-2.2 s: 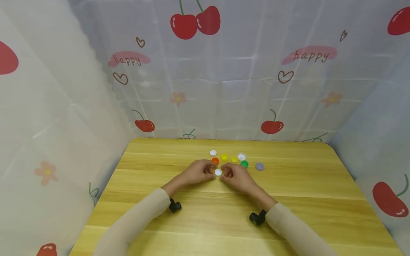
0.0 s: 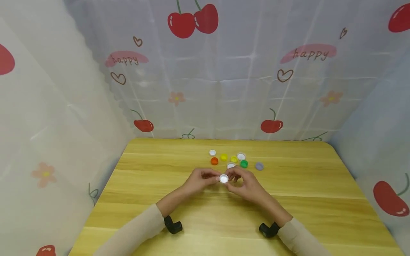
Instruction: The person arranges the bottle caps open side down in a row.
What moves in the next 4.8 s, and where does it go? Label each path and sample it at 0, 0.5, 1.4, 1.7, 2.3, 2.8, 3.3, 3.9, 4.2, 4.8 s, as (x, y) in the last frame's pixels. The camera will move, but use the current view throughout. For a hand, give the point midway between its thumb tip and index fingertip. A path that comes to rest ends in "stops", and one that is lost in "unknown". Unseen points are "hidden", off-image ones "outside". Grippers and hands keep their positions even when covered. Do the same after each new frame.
small white bottle cap with red print: (224, 178) (225, 182) (226, 184) (225, 185) (226, 184) (225, 186) (213, 182) (188, 189) (184, 189) (184, 190)
left hand: (222, 178) (223, 183) (224, 185) (224, 186) (225, 186) (225, 188) (213, 184) (189, 191) stops
right hand: (226, 181) (228, 184) (230, 187) (229, 188) (228, 185) (227, 188) (215, 185) (190, 191) (187, 192) (189, 187)

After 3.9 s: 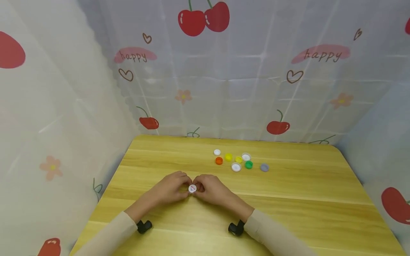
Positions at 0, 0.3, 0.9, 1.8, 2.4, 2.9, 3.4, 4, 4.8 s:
orange bottle cap: (219, 161) (219, 161) (219, 161) (219, 161) (219, 161) (220, 168) (223, 176) (225, 181) (223, 179)
left hand: (193, 190) (189, 190) (191, 189) (219, 161) (220, 163) (222, 170) (223, 177) (223, 183) (221, 181)
right hand: (195, 190) (191, 191) (193, 186) (222, 161) (222, 163) (223, 170) (226, 178) (228, 183) (228, 184)

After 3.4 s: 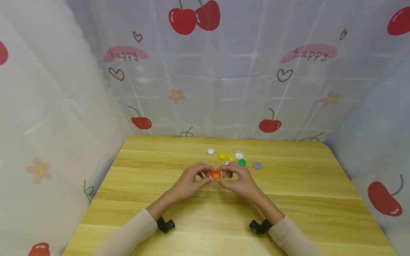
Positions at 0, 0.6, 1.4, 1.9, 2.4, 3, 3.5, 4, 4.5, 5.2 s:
orange bottle cap: (217, 175) (218, 180) (216, 177) (219, 183) (220, 180) (215, 185) (196, 192) stops
left hand: (217, 176) (216, 181) (215, 180) (218, 184) (221, 182) (216, 186) (197, 192) (194, 191) (203, 188) (230, 167)
right hand: (219, 177) (221, 181) (222, 182) (223, 184) (223, 181) (217, 187) (198, 193) (195, 192) (210, 182) (233, 167)

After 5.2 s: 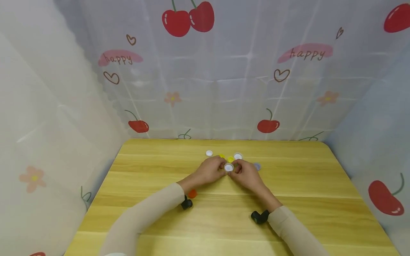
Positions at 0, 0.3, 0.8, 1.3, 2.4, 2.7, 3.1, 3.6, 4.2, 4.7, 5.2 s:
large white bottle cap: (229, 167) (228, 167) (226, 169) (222, 177) (225, 181) (221, 178) (221, 180) (223, 184) (223, 181) (214, 189) (204, 191)
left hand: (229, 169) (228, 168) (225, 170) (222, 179) (221, 184) (218, 181) (217, 183) (221, 185) (222, 183) (214, 191) (204, 193)
right hand: (232, 169) (231, 169) (228, 171) (226, 179) (228, 183) (228, 178) (227, 182) (227, 184) (226, 183) (216, 192) (205, 194)

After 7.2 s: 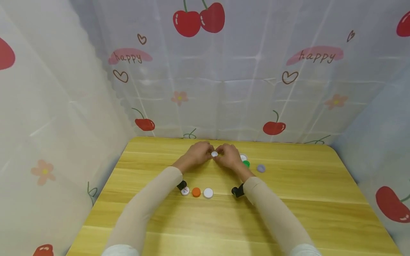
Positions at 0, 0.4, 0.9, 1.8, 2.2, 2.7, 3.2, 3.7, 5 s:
small white bottle cap with green print: (215, 154) (214, 155) (220, 161) (225, 179) (226, 183) (226, 184) (223, 184) (223, 182) (228, 191)
left hand: (215, 155) (216, 156) (220, 163) (224, 181) (223, 183) (223, 184) (222, 183) (221, 182) (228, 192)
right hand: (217, 155) (216, 156) (222, 163) (228, 181) (228, 184) (228, 183) (229, 183) (226, 186) (231, 194)

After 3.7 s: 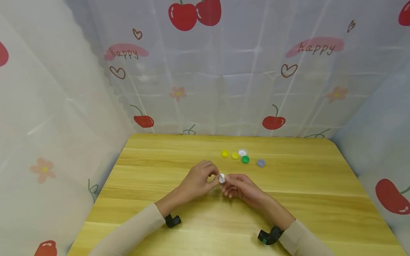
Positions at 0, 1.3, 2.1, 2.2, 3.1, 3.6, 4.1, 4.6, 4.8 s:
small white bottle cap with green print: (222, 178) (228, 186) (221, 188) stops
yellow bottle cap: (225, 154) (225, 154) (225, 154) (225, 154) (225, 154) (224, 154) (223, 154) (227, 159) (228, 169)
left hand: (220, 178) (228, 188) (222, 189) (222, 190) (223, 158) (225, 154) (225, 154) (227, 161) (228, 171)
right hand: (225, 182) (230, 190) (223, 189) (223, 190) (228, 158) (226, 155) (227, 154) (230, 161) (231, 171)

